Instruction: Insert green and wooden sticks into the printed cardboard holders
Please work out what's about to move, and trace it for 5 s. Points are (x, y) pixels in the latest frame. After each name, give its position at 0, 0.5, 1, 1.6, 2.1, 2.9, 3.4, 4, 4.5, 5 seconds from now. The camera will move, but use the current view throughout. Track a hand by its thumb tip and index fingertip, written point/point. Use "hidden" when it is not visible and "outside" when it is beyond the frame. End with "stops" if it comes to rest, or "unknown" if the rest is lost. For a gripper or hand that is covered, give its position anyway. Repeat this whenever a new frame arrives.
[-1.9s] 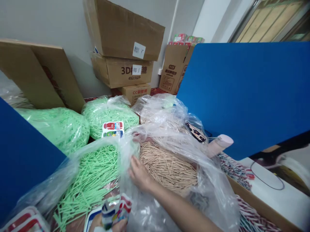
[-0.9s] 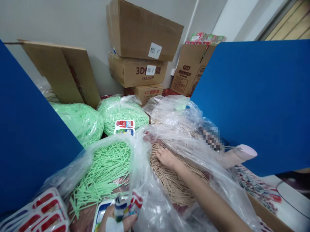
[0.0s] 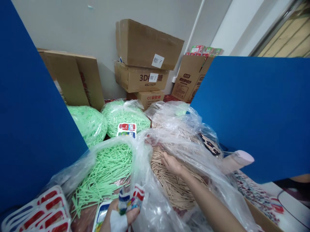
printed soda-design pouch: (135, 193) (139, 188) (135, 185) (101, 221) (93, 229) (93, 228) (88, 221) (83, 219) (86, 200) (73, 199)
bunch of tan sticks: (164, 157) (166, 157) (152, 165) hidden hidden hidden hidden hidden hidden hidden
bunch of green sticks: hidden hidden hidden hidden hidden hidden (115, 166) (117, 159) (113, 162) (109, 169)
right hand: (161, 158)/(160, 159) (167, 152)/(164, 152) (150, 168)/(143, 166) (112, 213)/(123, 207) (109, 187)/(109, 187) (113, 188)/(112, 187) (114, 173)/(117, 179) (114, 164)/(115, 168) (108, 168)/(101, 175) (102, 175)/(97, 169)

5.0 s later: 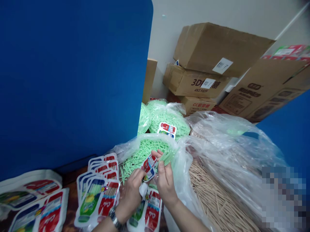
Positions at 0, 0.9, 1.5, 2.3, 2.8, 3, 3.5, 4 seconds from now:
printed soda-design pouch: (149, 169) (149, 166) (148, 168) (148, 178) (114, 212) (101, 205) (100, 199) (104, 198)
printed soda-design pouch: (146, 210) (146, 210) (146, 210) (146, 210) (146, 210) (146, 210) (153, 205) (164, 187)
bunch of green sticks: (166, 159) (156, 163) (150, 165) (142, 175) (105, 207) (90, 200) hidden hidden
left hand: (145, 179)/(148, 182) (143, 177)/(148, 178) (148, 173)/(147, 178) (145, 175)/(139, 175) (113, 208)/(112, 202) (96, 203)/(90, 195) (111, 194)/(108, 181) (156, 194)/(149, 166)

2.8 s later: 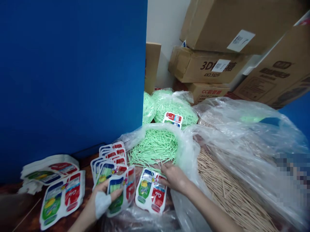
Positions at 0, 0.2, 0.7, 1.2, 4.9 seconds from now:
printed soda-design pouch: (121, 189) (110, 183) (108, 179) (126, 161) (126, 161)
printed soda-design pouch: (152, 190) (152, 190) (158, 186) (167, 170) (184, 172)
bunch of green sticks: (115, 186) (102, 180) hidden hidden hidden
left hand: (121, 186)/(122, 182) (107, 183)/(103, 176) (120, 176)/(116, 165) (160, 177)/(153, 153) (186, 183)/(178, 181)
right hand: (158, 179)/(160, 172) (161, 187)/(161, 173) (163, 173)/(163, 171) (172, 165)/(170, 168) (208, 164)/(204, 161)

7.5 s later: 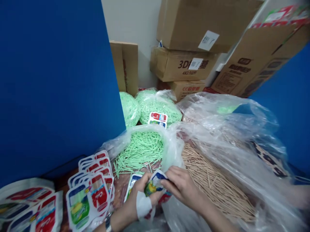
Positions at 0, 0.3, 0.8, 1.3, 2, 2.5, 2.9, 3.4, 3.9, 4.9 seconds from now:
printed soda-design pouch: (156, 185) (141, 187) (139, 188) (135, 183) (134, 170) (138, 164) (136, 162) (133, 173) (94, 206) (107, 168)
printed soda-design pouch: (136, 192) (136, 192) (136, 192) (136, 192) (136, 192) (136, 192) (136, 192) (136, 192) (136, 192) (143, 196)
bunch of green sticks: hidden hidden hidden hidden (152, 136) (150, 148) (138, 157) (125, 172) (87, 205) (81, 195)
left hand: (160, 193)/(159, 185) (143, 193)/(138, 200) (135, 203)/(126, 207) (134, 200)/(125, 203) (133, 181)/(127, 187) (138, 170)/(135, 176) (138, 168)/(137, 169) (134, 171)/(134, 166) (93, 204)/(90, 198) (140, 206)/(138, 212)
right hand: (161, 182)/(167, 187) (145, 190)/(153, 191) (137, 163)/(137, 163) (137, 161)/(136, 163) (151, 139)/(148, 140) (145, 153)/(138, 153) (144, 160)/(138, 145) (142, 158)/(142, 156) (148, 190)/(148, 175) (151, 188)/(154, 176)

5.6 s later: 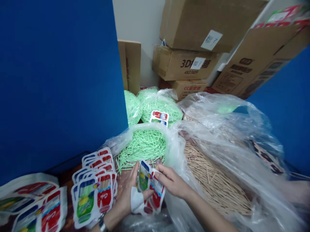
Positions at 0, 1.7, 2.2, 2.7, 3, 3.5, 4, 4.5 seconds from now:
printed soda-design pouch: (151, 184) hidden hidden (186, 172) (194, 169) (198, 168) (194, 167) (177, 177)
bunch of tan sticks: hidden hidden hidden (210, 158) (238, 151) (219, 157) (193, 164) hidden
right hand: (152, 174)/(155, 180) (187, 151)/(185, 151) (194, 155)/(192, 156) (211, 154)/(204, 155) (236, 153)/(225, 149) (214, 159)/(203, 155) (211, 167)/(211, 148) (179, 172)/(176, 172)

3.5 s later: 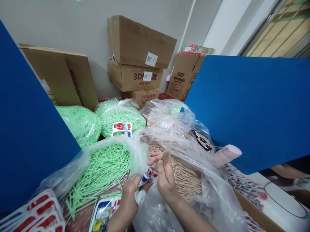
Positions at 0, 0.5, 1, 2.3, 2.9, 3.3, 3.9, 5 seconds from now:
printed soda-design pouch: (148, 176) (145, 177) (130, 196) (110, 223) (110, 220) (99, 208) (95, 191) (87, 182)
bunch of tan sticks: (164, 157) (151, 171) hidden hidden hidden hidden hidden hidden
bunch of green sticks: hidden hidden hidden hidden (105, 171) (110, 160) (106, 164) (97, 179)
left hand: (149, 182)/(145, 188) (146, 181)/(144, 185) (127, 198)/(126, 200) outside outside (94, 223)/outside (97, 196)/(92, 206) (88, 196)/(91, 196)
right hand: (160, 161)/(153, 160) (159, 170)/(158, 151) (136, 186)/(134, 187) (101, 186)/(102, 187) (106, 176)/(104, 177) (106, 159)/(107, 166) (97, 172)/(88, 178) (93, 185)/(91, 175)

